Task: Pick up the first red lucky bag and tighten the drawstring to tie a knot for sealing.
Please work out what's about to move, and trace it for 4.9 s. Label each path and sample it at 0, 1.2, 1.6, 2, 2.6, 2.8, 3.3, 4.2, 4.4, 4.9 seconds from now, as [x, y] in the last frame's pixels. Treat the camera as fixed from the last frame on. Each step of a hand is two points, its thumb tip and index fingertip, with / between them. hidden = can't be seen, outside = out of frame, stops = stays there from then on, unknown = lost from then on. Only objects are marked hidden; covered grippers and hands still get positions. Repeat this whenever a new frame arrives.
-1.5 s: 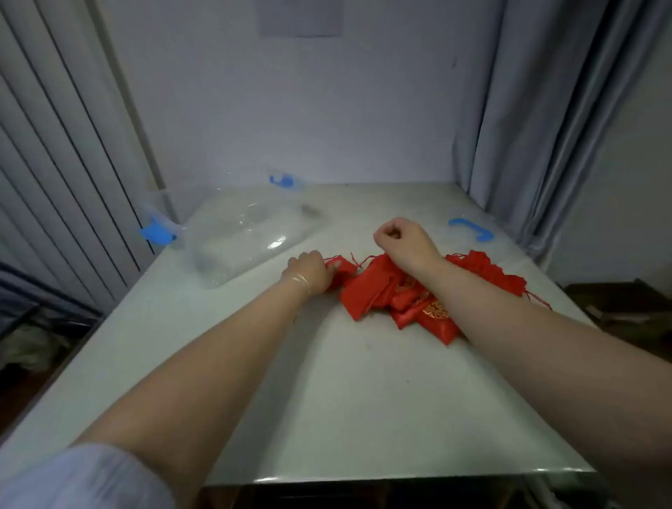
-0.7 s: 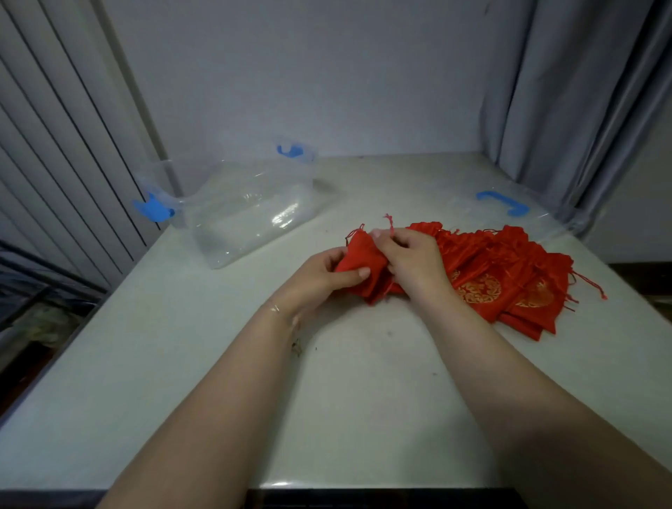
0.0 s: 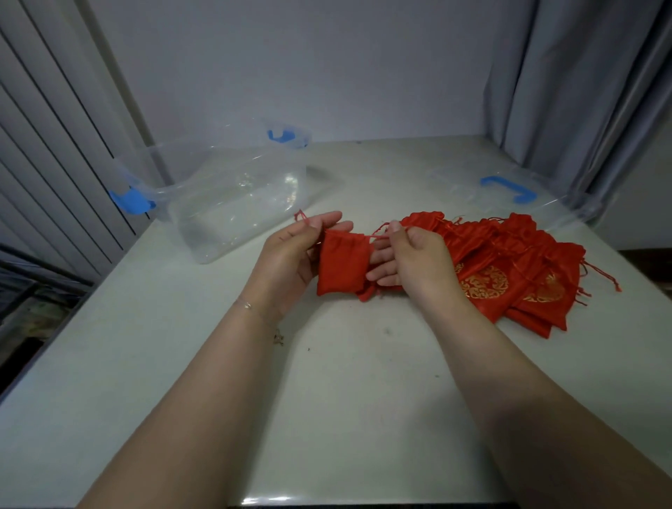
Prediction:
small red drawstring pouch: [343, 262] [343, 301] [342, 292] [344, 282] [355, 286] [358, 285] [358, 286] [361, 268] [346, 279] [347, 278]
left hand: [319, 222]/[340, 218] [355, 256]/[358, 268] [350, 262]/[355, 264] [343, 255]/[341, 247] [344, 260]/[350, 256] [348, 249]/[353, 248] [356, 249]/[367, 242] [337, 224]/[350, 238] [337, 222]/[348, 238] [339, 215]/[348, 234]
right hand: [392, 218]/[375, 244] [353, 234]/[356, 253] [380, 217]/[390, 238] [358, 266]/[375, 282] [352, 257]/[349, 261] [362, 240]/[356, 253] [367, 248]/[362, 251] [371, 240]/[367, 242] [366, 246]/[365, 252] [363, 242]/[362, 251]

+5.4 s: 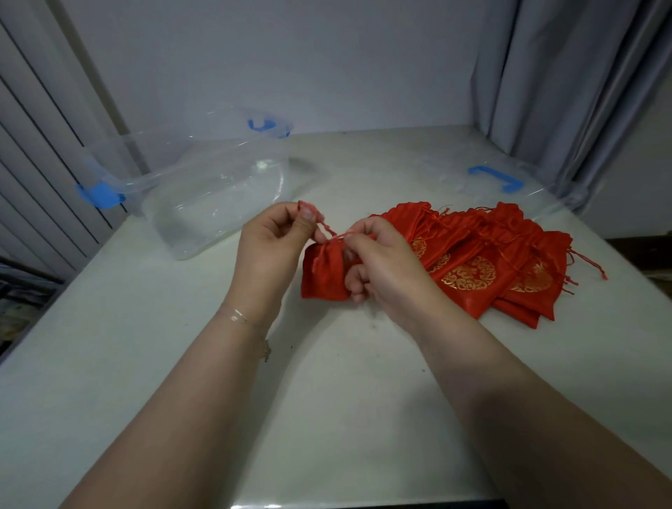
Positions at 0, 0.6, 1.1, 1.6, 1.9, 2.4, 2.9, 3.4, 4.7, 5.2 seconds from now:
small red drawstring pouch: [326, 271] [329, 292] [325, 291] [327, 279] [328, 284] [343, 272] [344, 268] [351, 274] [344, 269] [312, 272]
left hand: [312, 208]/[320, 220] [327, 243]/[325, 259] [331, 256]/[329, 261] [320, 243]/[319, 242] [326, 255]/[323, 251] [327, 244]/[333, 232] [325, 241]/[336, 224] [328, 243]/[345, 234] [336, 229]/[334, 235] [322, 225]/[325, 234]
right hand: [347, 239]/[348, 237] [330, 246]/[327, 243] [331, 258]/[311, 249] [328, 247]/[336, 259] [335, 262]/[344, 275] [339, 247]/[338, 255] [339, 244]/[339, 250] [342, 226]/[340, 240] [354, 232]/[356, 239] [344, 258]/[348, 259]

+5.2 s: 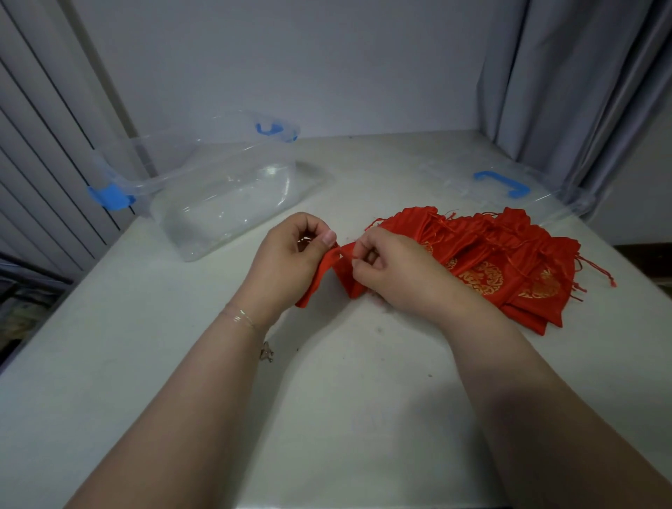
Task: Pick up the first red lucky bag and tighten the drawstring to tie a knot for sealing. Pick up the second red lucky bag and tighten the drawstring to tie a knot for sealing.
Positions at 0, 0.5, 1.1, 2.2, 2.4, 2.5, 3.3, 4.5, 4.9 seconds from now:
small red drawstring pouch: [319, 275] [270, 276] [208, 277] stops
small red drawstring pouch: [351, 277] [362, 266] [341, 269] [330, 254] [330, 249] [324, 251] [356, 301] [332, 267] [346, 283]
left hand: [329, 229]/[333, 238] [240, 247]/[236, 245] [338, 223]/[346, 245] [277, 212]/[290, 216] [276, 195]/[295, 201] [278, 191]/[296, 200] [368, 264]/[366, 270] [320, 234]/[318, 226] [334, 246]/[331, 235]
right hand: [351, 261]/[355, 262] [373, 241]/[386, 232] [342, 244]/[349, 237] [417, 181]/[392, 189] [432, 191]/[405, 208] [423, 197]/[398, 215] [371, 196]/[362, 212] [380, 224]/[411, 244] [349, 246]/[343, 249]

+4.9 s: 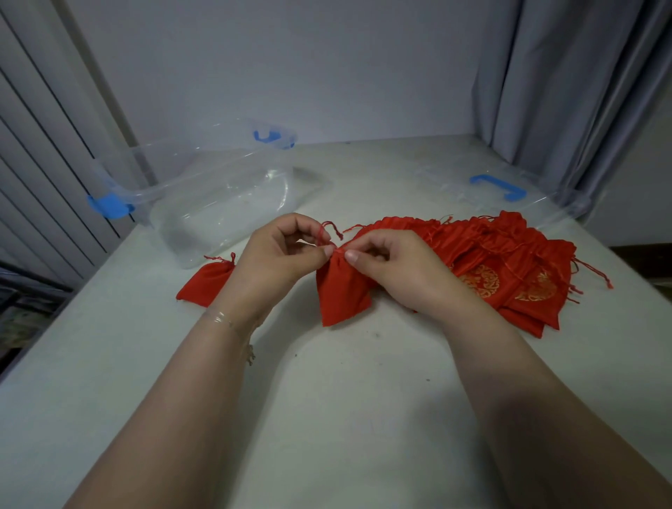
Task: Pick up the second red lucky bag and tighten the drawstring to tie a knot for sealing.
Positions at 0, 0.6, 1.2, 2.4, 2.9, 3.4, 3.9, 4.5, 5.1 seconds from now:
small red drawstring pouch: [342, 289] [340, 294] [332, 292] [332, 281] [325, 280] [326, 294] [334, 312] [346, 281] [349, 272]
left hand: [330, 251]/[327, 241] [335, 252]/[340, 245] [328, 245]/[341, 242] [324, 235]/[336, 240] [319, 215]/[335, 234] [331, 243]/[329, 255] [348, 285]/[345, 278] [330, 242]/[334, 242] [328, 253]/[323, 239]
right hand: [345, 252]/[340, 255] [348, 246]/[335, 255] [351, 250]/[347, 260] [360, 244]/[361, 242] [355, 249]/[354, 250] [340, 248]/[340, 244] [334, 259]/[332, 252] [345, 239]/[351, 252] [346, 245]/[331, 245]

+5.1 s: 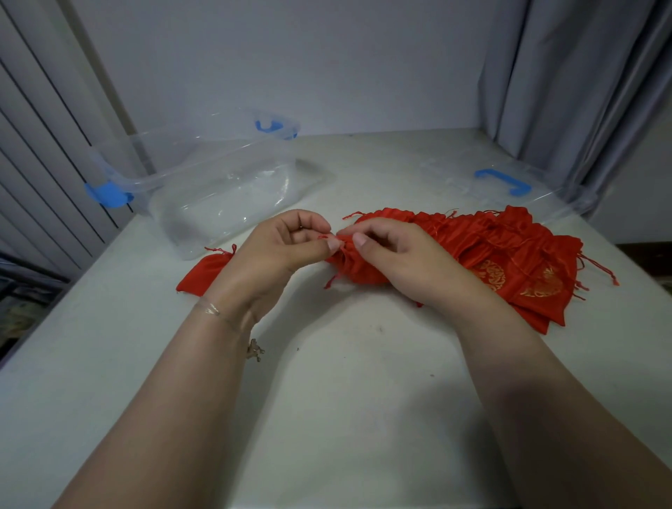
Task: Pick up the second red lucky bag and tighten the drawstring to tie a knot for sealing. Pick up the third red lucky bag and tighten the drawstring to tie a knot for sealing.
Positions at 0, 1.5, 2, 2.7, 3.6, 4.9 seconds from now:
small red drawstring pouch: [357, 264] [349, 293] [348, 279] [226, 285] [198, 284] [198, 284]
red satin pouch with gold emblem: hidden hidden hidden [353, 246] [319, 246] [359, 307]
left hand: [332, 245]/[328, 230] [346, 242]/[349, 237] [333, 228]/[331, 234] [221, 240]/[222, 238] [305, 242]/[320, 228] [312, 249]/[318, 257]
right hand: [351, 237]/[335, 238] [354, 249]/[354, 252] [362, 248]/[367, 253] [356, 255]/[356, 232] [333, 234]/[328, 219] [380, 222]/[393, 253]

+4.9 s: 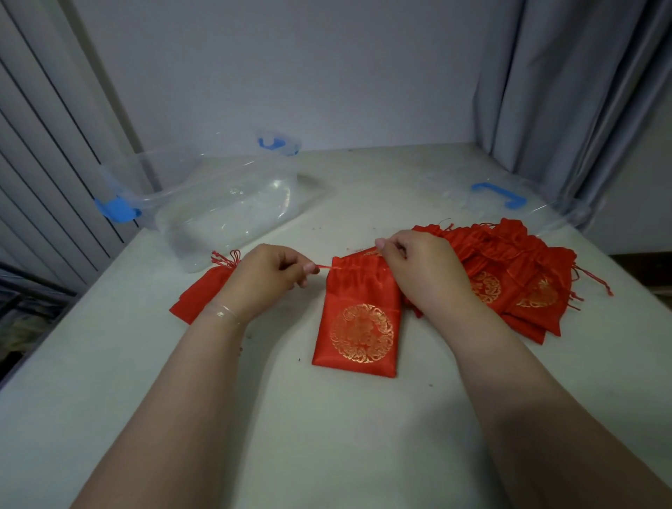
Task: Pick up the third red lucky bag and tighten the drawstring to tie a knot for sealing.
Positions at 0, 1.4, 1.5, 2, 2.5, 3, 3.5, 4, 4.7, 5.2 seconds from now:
red satin pouch with gold emblem: [359, 318] [380, 311] [377, 323] [341, 341] [342, 340] [321, 336] [328, 319] [345, 305] [321, 312] [326, 311]
left hand: [313, 262]/[318, 270] [329, 251]/[341, 264] [346, 259]/[358, 275] [348, 286]/[350, 268] [349, 264]/[353, 270] [350, 264]/[356, 262] [336, 251]/[343, 246] [324, 261]/[324, 252] [345, 261]/[352, 248] [344, 258]/[353, 260]
right hand: [379, 235]/[391, 265] [362, 259]/[370, 270] [361, 264]/[370, 275] [346, 246]/[354, 269] [359, 246]/[340, 246] [352, 252]/[349, 272] [350, 250]/[361, 267] [365, 239]/[378, 258] [352, 262]/[352, 268] [360, 269]/[356, 266]

